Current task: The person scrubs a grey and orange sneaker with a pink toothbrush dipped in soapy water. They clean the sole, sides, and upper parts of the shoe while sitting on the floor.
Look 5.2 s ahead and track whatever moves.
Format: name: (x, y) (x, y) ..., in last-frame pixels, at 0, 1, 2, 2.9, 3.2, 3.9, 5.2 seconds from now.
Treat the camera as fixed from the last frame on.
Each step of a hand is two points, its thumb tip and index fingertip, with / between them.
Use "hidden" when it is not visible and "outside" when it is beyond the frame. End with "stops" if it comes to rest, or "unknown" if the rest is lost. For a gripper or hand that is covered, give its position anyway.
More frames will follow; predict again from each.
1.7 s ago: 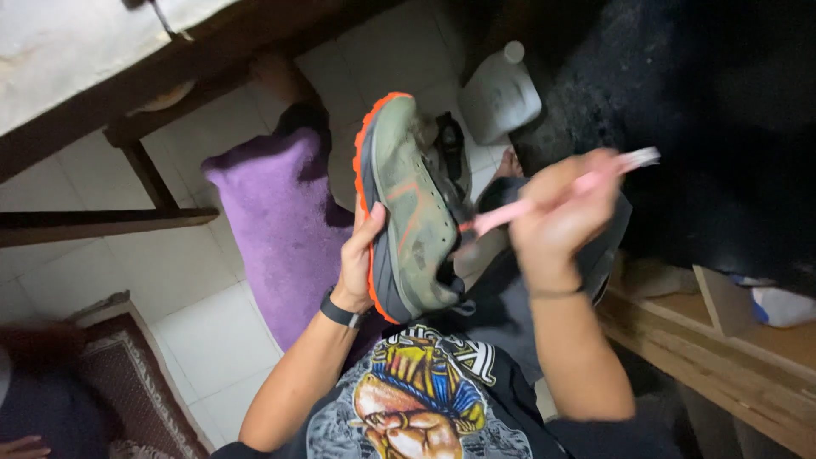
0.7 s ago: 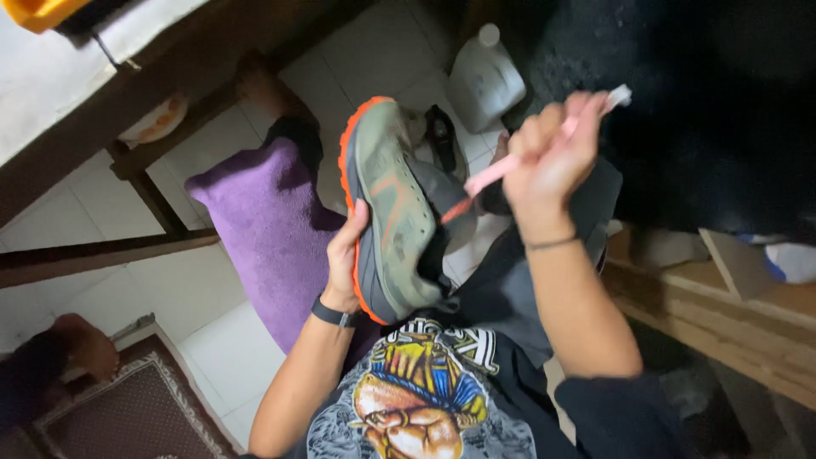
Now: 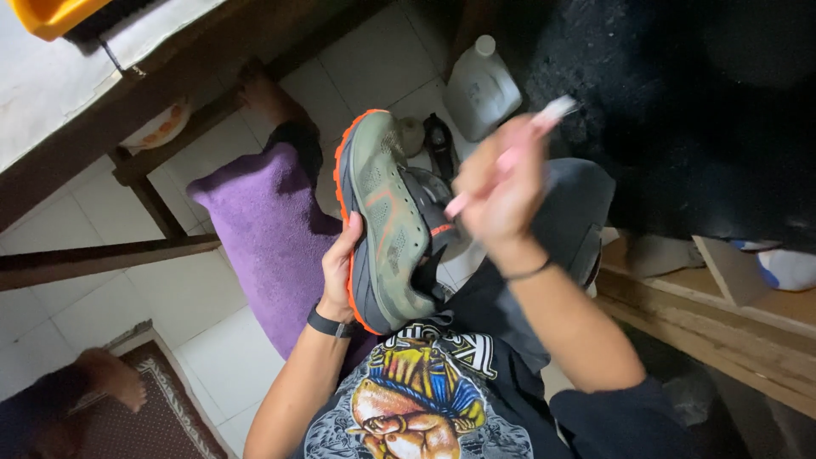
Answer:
grey-green sneaker with orange sole: (389, 224) (365, 218) (318, 238) (345, 222) (360, 221) (373, 230) (368, 225)
long pink brush: (504, 166) (512, 172) (501, 220) (515, 210) (500, 220) (558, 179) (542, 179)
left hand: (363, 218)/(380, 192) (326, 220)/(310, 170) (308, 280)/(320, 256) (316, 244)/(339, 209) (331, 234)/(364, 207) (341, 242)/(373, 217) (338, 242)/(344, 205)
right hand: (552, 117)/(518, 144) (566, 133)/(532, 158) (582, 180)/(539, 204) (602, 169)/(560, 192) (581, 165)/(545, 200) (622, 151)/(581, 181) (592, 146)/(554, 185)

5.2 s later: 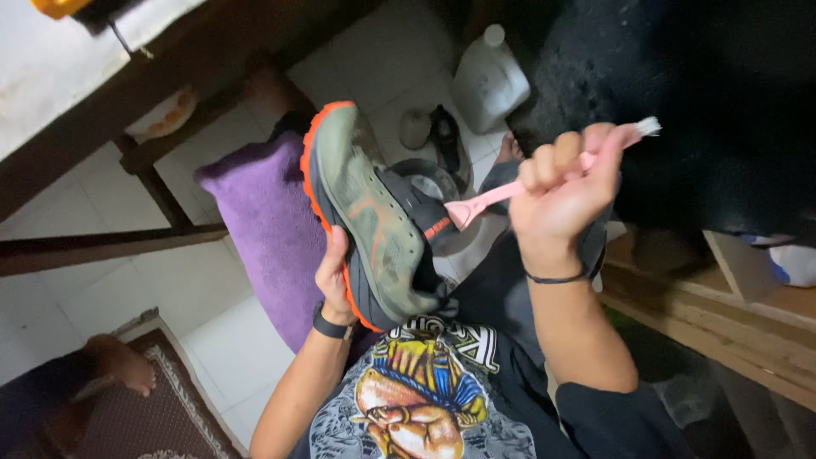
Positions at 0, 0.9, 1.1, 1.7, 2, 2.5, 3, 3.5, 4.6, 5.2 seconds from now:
grey-green sneaker with orange sole: (374, 219) (352, 260) (342, 264) (305, 253) (314, 245) (334, 212) (371, 210) (384, 209) (318, 167) (275, 182)
long pink brush: (551, 175) (507, 219) (506, 218) (563, 163) (502, 195) (521, 197) (543, 155) (501, 178) outside outside
left hand: (343, 235)/(350, 199) (302, 287)/(301, 279) (313, 306)/(304, 304) (321, 288)/(312, 287) (330, 270)/(326, 257) (318, 247)/(314, 215) (337, 205)/(364, 181) (325, 195)/(353, 157) (315, 229)/(320, 175) (272, 233)/(274, 173)
right hand: (603, 142)/(564, 181) (571, 187)/(531, 215) (587, 174)/(547, 202) (643, 136)/(601, 166) (579, 155)/(543, 183) (608, 157)/(570, 185) (611, 120)/(580, 142) (451, 171)/(463, 189) outside unknown

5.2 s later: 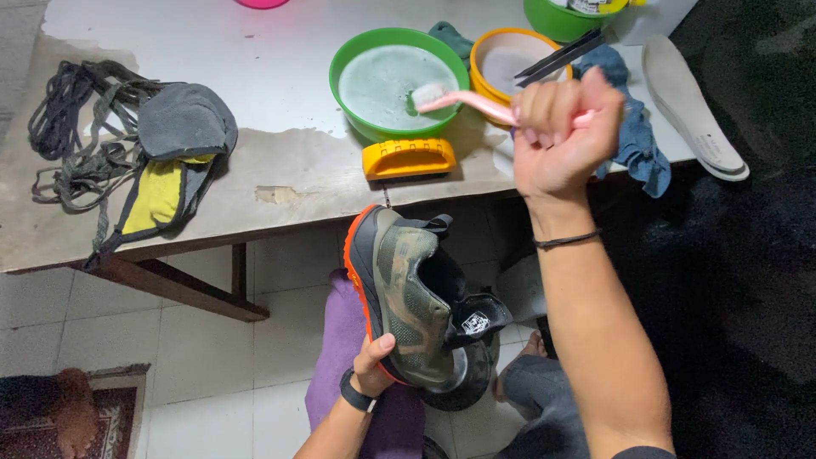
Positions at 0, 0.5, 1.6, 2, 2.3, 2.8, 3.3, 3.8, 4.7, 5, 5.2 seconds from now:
grey-green sneaker with orange sole: (408, 300) (409, 309) (497, 373) (483, 369) (466, 370) (452, 378) (446, 380) (459, 385) (469, 379) stops
long pink brush: (523, 116) (544, 110) (619, 358) (569, 385) (611, 387) (656, 407) (674, 418) (657, 400) (593, 384) (575, 388) (595, 387)
left hand: (392, 336)/(407, 293) (379, 339)/(409, 322) (473, 380)/(483, 339) (455, 380)/(456, 336) (441, 400)/(451, 354) (429, 424)/(444, 380) (422, 431)/(440, 387) (430, 421)/(452, 385) (434, 399)/(456, 365) (443, 402)/(458, 358) (440, 418)/(453, 365)
right hand: (601, 74)/(567, 140) (654, 70)/(592, 137) (608, 332)/(592, 350) (632, 352)/(600, 372) (682, 375)/(637, 385) (746, 414)/(684, 407) (774, 434)/(702, 425) (750, 412)/(685, 401) (685, 364)/(647, 374) (661, 363)/(617, 376) (689, 382)/(645, 386)

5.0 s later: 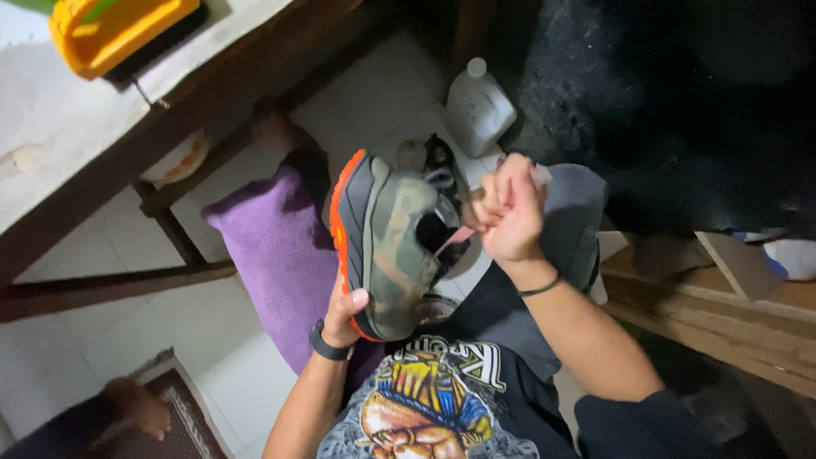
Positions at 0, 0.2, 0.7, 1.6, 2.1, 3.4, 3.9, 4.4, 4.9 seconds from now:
grey-green sneaker with orange sole: (389, 247) (390, 250) (387, 259) (391, 265) (385, 260) (386, 262) (385, 270) (392, 270) (400, 273)
long pink brush: (487, 217) (511, 205) (542, 202) (520, 221) (503, 222) (496, 209) (495, 222) (493, 218) (494, 211)
left hand: (364, 288)/(370, 238) (371, 303)/(371, 246) (366, 314)/(369, 258) (370, 317)/(371, 259) (364, 311)/(363, 254) (371, 308)/(377, 270) (363, 306)/(373, 266) (367, 299)/(385, 279) (369, 285)/(399, 279)
right hand: (572, 145)/(528, 182) (608, 152)/(562, 179) (658, 162)/(593, 187) (592, 188)/(552, 209) (608, 157)/(556, 191) (581, 141)/(548, 176) (580, 157)/(546, 188) (581, 151)/(548, 186) (571, 150)/(541, 181)

